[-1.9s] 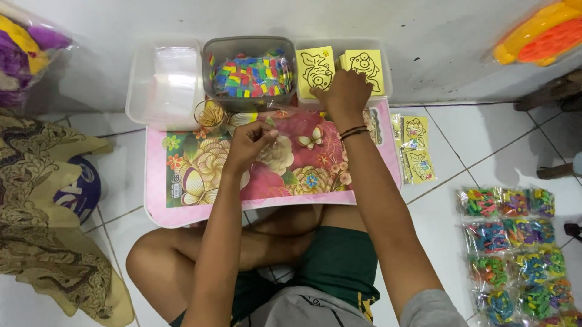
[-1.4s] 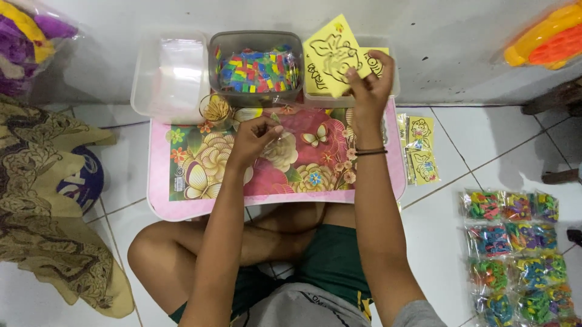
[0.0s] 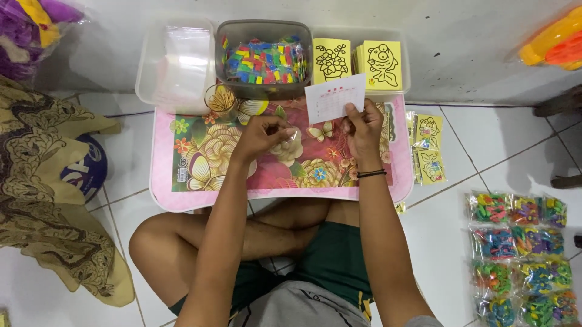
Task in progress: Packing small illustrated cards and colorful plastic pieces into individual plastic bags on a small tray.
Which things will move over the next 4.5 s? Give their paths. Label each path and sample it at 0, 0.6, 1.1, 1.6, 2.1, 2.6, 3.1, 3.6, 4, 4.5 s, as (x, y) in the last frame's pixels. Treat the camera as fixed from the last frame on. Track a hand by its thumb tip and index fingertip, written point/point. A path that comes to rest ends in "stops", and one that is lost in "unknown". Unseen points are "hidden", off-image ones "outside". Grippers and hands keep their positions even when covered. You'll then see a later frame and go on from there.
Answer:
yellow fish picture card: (335, 98) (320, 114) (330, 118) (330, 123) (327, 129) (323, 124) (315, 114) (298, 114) stops
clear plastic bag: (291, 138) (288, 144) (286, 135) (285, 117) (284, 128) (299, 122) (305, 116) (310, 116) (309, 119) (308, 121)
left hand: (292, 133)/(291, 133) (290, 132)/(287, 140) (276, 118)/(288, 130) (249, 92)/(285, 109) (224, 105)/(284, 118) (279, 116)/(289, 115) (281, 115)/(288, 113) (285, 119)/(285, 108) (287, 128)/(284, 102) (286, 126)/(284, 106)
right hand: (350, 104)/(352, 106) (332, 114)/(337, 113) (332, 129)/(340, 113) (345, 132)/(341, 124) (331, 130)/(329, 124) (324, 126)/(343, 98) (333, 113)/(341, 105) (326, 116)/(328, 110) (321, 121)/(325, 113) (319, 125)/(324, 122)

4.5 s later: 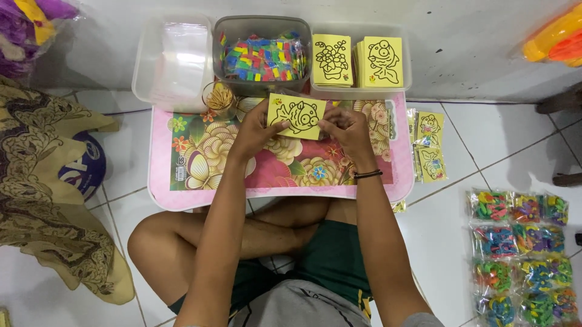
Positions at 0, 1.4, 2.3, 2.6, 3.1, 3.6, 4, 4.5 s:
yellow fish picture card: (296, 116) (299, 112) (286, 111) (282, 115) (278, 115) (282, 117) stops
clear plastic bag: (308, 119) (311, 115) (303, 113) (298, 116) (295, 116) (299, 120) stops
small packet of colorful pieces: hidden hidden hidden hidden hidden (318, 48) (349, 118) (311, 115)
left hand: (286, 124)/(284, 104) (290, 127)/(288, 114) (275, 112)/(277, 113) (268, 112)/(270, 114) (263, 115)/(268, 109) (269, 110)/(271, 113) (270, 110)/(271, 112) (274, 116)/(278, 112)
right hand: (319, 123)/(324, 120) (321, 115)/(324, 112) (365, 101)/(350, 105) (350, 75)/(344, 77) (276, 64)/(264, 49) (303, 58)/(311, 49) (353, 117)/(356, 112) (313, 114)/(322, 114)

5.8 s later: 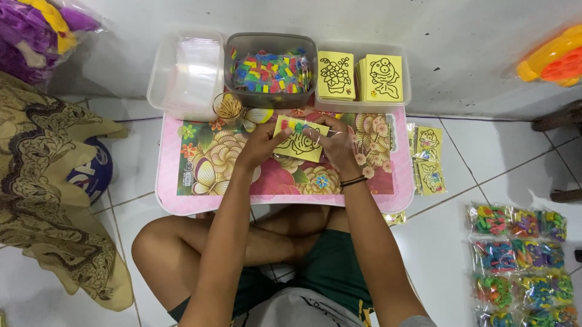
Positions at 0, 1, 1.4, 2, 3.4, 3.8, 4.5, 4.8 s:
yellow fish picture card: (299, 138) (297, 137) (298, 138) (294, 132) (285, 136) (296, 128) (289, 125) (292, 128)
clear plastic bag: (310, 140) (309, 140) (309, 141) (308, 133) (293, 140) (303, 130) stops
small packet of colorful pieces: (296, 127) (295, 127) (294, 127) (289, 121) hidden hidden (281, 115) (284, 118)
wooden toothpick: hidden hidden hidden hidden hidden hidden (361, 121) (327, 124)
left hand: (287, 130)/(291, 137) (280, 127)/(283, 112) (281, 129)/(285, 113) (273, 121)/(281, 115) (267, 123)/(272, 115) (276, 126)/(274, 113) (269, 114)/(274, 111) (270, 118)/(278, 114)
right hand: (299, 130)/(306, 128) (299, 129)/(307, 129) (300, 131)/(306, 130) (311, 112)/(314, 111) (242, 111)/(234, 106) (242, 116)/(235, 118) (362, 114)/(364, 113) (319, 123)/(319, 120)

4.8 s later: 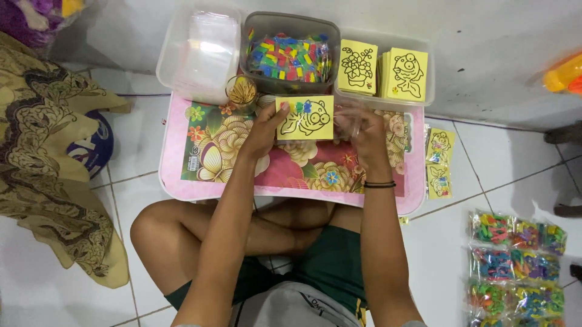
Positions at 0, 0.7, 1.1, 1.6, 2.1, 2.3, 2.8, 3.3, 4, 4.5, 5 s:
yellow fish picture card: (305, 118) (304, 117) (302, 116) (302, 115) (300, 113) (301, 113) (309, 108) (312, 132) (313, 132) (317, 136) (318, 136)
clear plastic bag: (319, 120) (317, 120) (313, 120) (315, 117) (315, 114) (316, 114) (322, 107) (316, 124) (315, 126) (317, 133) (318, 134)
small packet of colorful pieces: (297, 107) (296, 107) (295, 107) (295, 104) (293, 104) (292, 104) (301, 104) (306, 139) (307, 139) (310, 144) (311, 143)
wooden toothpick: (346, 118) (319, 118) hidden hidden hidden hidden hidden hidden hidden hidden hidden
left hand: (283, 106)/(290, 102) (298, 121)/(297, 107) (299, 119)/(297, 106) (299, 118)/(296, 105) (295, 115)/(293, 104) (294, 114)/(293, 105) (300, 115)/(299, 114) (299, 119)/(300, 97) (302, 121)/(305, 98) (295, 111)/(301, 110) (300, 114)/(305, 118)
right hand: (337, 116)/(337, 112) (317, 119)/(319, 114) (344, 111)/(328, 113) (358, 107)/(319, 109) (339, 115)/(330, 123) (346, 112)/(340, 116) (334, 112)/(365, 95) (332, 113)/(362, 92) (333, 119)/(337, 104) (334, 114)/(336, 124) (335, 115)/(340, 132)

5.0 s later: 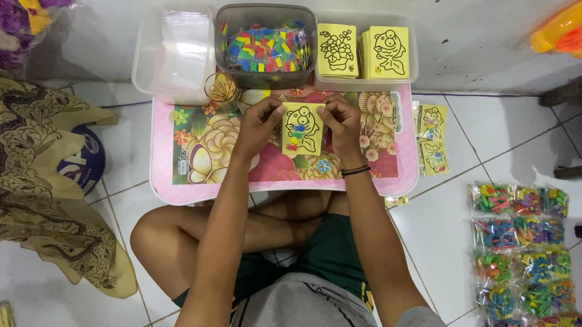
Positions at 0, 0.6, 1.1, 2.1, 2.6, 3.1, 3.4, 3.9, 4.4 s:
left hand: (282, 108)/(288, 112) (278, 106)/(284, 113) (276, 102)/(279, 121) (279, 102)/(278, 123) (279, 102)/(277, 122) (282, 106)/(287, 119) (285, 107)/(287, 123) (284, 109)/(288, 122) (279, 104)/(282, 119)
right hand: (318, 106)/(325, 123) (323, 103)/(325, 121) (319, 101)/(316, 117) (314, 106)/(310, 104) (314, 109)/(310, 108) (315, 106)/(311, 105) (318, 103)/(313, 104) (322, 101)/(316, 101) (318, 107)/(320, 93)

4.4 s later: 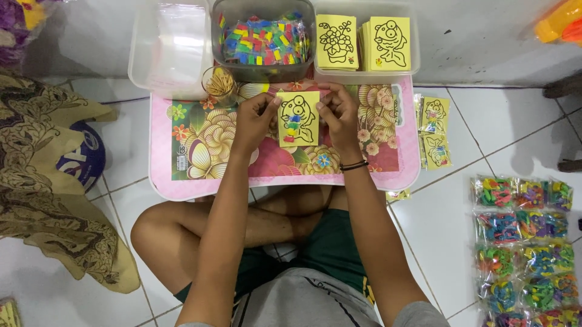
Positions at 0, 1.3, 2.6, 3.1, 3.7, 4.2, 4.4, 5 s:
yellow fish picture card: (298, 119) (295, 112) (462, 137) (424, 193) (425, 180) stops
clear plastic bag: (298, 119) (297, 112) (462, 137) (424, 193) (425, 180) stops
small packet of colorful pieces: (293, 128) (290, 122) (450, 146) (419, 196) hidden hidden hidden hidden
left hand: (278, 100)/(282, 114) (273, 93)/(278, 111) (271, 100)/(275, 108) (267, 104)/(271, 112) (269, 102)/(273, 109) stops
right hand: (318, 102)/(320, 87) (326, 87)/(320, 97) (490, 133)/(486, 138) (437, 187)/(439, 193) (399, 178)/(419, 171) (399, 182)/(415, 171) (399, 182)/(414, 171) (417, 162)/(424, 165)

